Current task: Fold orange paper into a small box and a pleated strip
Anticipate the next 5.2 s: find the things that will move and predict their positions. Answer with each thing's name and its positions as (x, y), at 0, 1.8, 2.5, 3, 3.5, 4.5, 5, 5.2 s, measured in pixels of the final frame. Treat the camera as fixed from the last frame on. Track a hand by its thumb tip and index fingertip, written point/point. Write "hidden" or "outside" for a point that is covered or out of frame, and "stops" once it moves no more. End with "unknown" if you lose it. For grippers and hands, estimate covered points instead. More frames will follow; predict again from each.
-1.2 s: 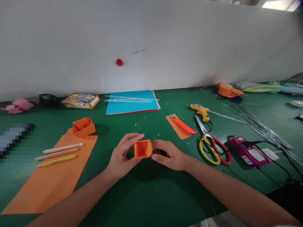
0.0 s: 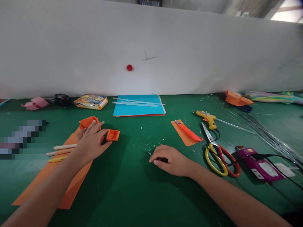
small orange paper box: (113, 135) (109, 124) stops
wide orange paper sheet: (56, 169) (71, 170) (126, 156) (137, 153) (148, 151) (145, 149) stops
bunch of yellow, orange and white crayons: (61, 153) (69, 161) (68, 151) (63, 157) stops
left hand: (108, 139)/(107, 132) (62, 157)/(69, 160) (73, 149)/(72, 148) (105, 177)/(112, 150) (139, 206)/(146, 158) (138, 177)/(147, 172) (115, 158)/(128, 158) (118, 158)/(130, 159)
right hand: (155, 161)/(150, 164) (78, 193)/(73, 166) (143, 189)/(137, 162) (154, 176)/(146, 160) (163, 165)/(155, 159) (163, 164)/(154, 168) (162, 160)/(156, 162) (164, 156)/(157, 159)

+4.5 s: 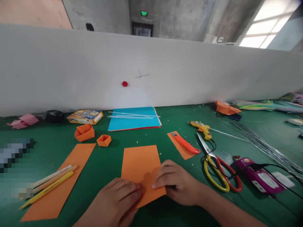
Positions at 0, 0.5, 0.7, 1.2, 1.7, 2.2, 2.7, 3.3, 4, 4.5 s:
wide orange paper sheet: (142, 173) (142, 169) (143, 169) (144, 175) (151, 173) (142, 168) (148, 171) (151, 173) stops
left hand: (136, 204)/(146, 195) (110, 181)/(125, 179) (114, 180)/(127, 180) (111, 190)/(135, 182) (132, 205)/(148, 200) (113, 170)/(117, 174) (123, 186)/(134, 178) (131, 193)/(143, 176) stops
right hand: (163, 184)/(153, 190) (162, 179)/(156, 182) (164, 175)/(157, 178) (159, 194)/(153, 197) (152, 196)/(146, 193) (169, 172)/(160, 171) (166, 167)/(159, 169) (171, 169)/(161, 172) (169, 166)/(163, 168) (169, 165)/(163, 166)

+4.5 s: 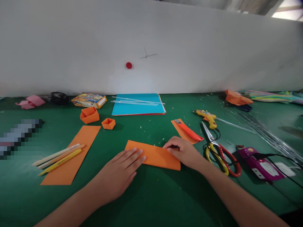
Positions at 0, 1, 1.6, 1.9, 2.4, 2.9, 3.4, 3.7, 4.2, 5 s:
left hand: (134, 171)/(146, 158) (136, 178)/(146, 158) (136, 178)/(146, 159) (137, 178)/(147, 159) (137, 179)/(146, 159) (137, 180)/(148, 163) (137, 179)/(148, 163) (136, 179)/(145, 165) (134, 178)/(145, 164) (137, 179)/(148, 162)
right hand: (170, 148)/(164, 150) (170, 149)/(165, 151) (170, 148)/(164, 152) (172, 149)/(165, 154) (172, 149)/(165, 155) (172, 149)/(165, 155) (163, 172)/(155, 168) (149, 189)/(137, 172) (146, 207)/(133, 183) (164, 209)/(148, 181)

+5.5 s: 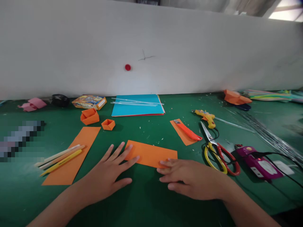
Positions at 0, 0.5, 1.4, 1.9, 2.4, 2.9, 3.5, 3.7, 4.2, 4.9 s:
wide orange paper sheet: (151, 155) (150, 156) (157, 153) stops
left hand: (129, 178)/(138, 158) (120, 166)/(128, 155) (123, 161)/(127, 143) (125, 158)/(129, 144) (125, 159)/(131, 154) (123, 157)/(130, 153) stops
right hand: (170, 187)/(158, 182) (178, 180)/(167, 176) (173, 156)/(163, 150) (172, 144)/(168, 142) (172, 149)/(166, 149) stops

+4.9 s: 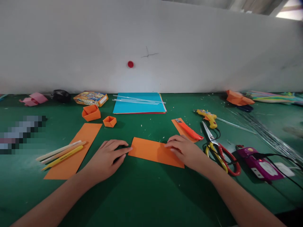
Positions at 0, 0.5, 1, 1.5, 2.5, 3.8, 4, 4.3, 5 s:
wide orange paper sheet: (156, 151) (156, 151) (156, 132) (138, 146) (150, 161) (144, 153) stops
left hand: (123, 154)/(132, 150) (123, 154)/(132, 150) (127, 155)/(125, 132) (143, 162)/(144, 163) (137, 157)/(139, 156) (124, 154)/(132, 157) (125, 154)/(131, 156) (126, 153)/(131, 154) (129, 153)/(135, 144)
right hand: (173, 148)/(165, 148) (174, 147)/(165, 147) (175, 140)/(175, 133) (161, 155)/(160, 149) (159, 185)/(150, 173) (163, 164)/(155, 162) stops

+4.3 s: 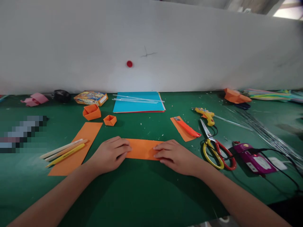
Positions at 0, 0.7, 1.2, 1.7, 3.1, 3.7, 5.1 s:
wide orange paper sheet: (143, 149) (144, 149) (144, 150) (145, 149) (148, 156) (148, 150) (149, 153)
left hand: (126, 150)/(131, 151) (129, 150)/(135, 142) (130, 151)/(136, 144) (128, 150)/(134, 144) (135, 167)/(129, 152) (134, 165)/(135, 145) (133, 158)/(134, 149)
right hand: (162, 160)/(155, 159) (161, 160)/(154, 158) (162, 160)/(154, 159) (163, 160)/(155, 159) (142, 147)/(128, 141) (168, 147)/(158, 142) (180, 141)/(172, 143)

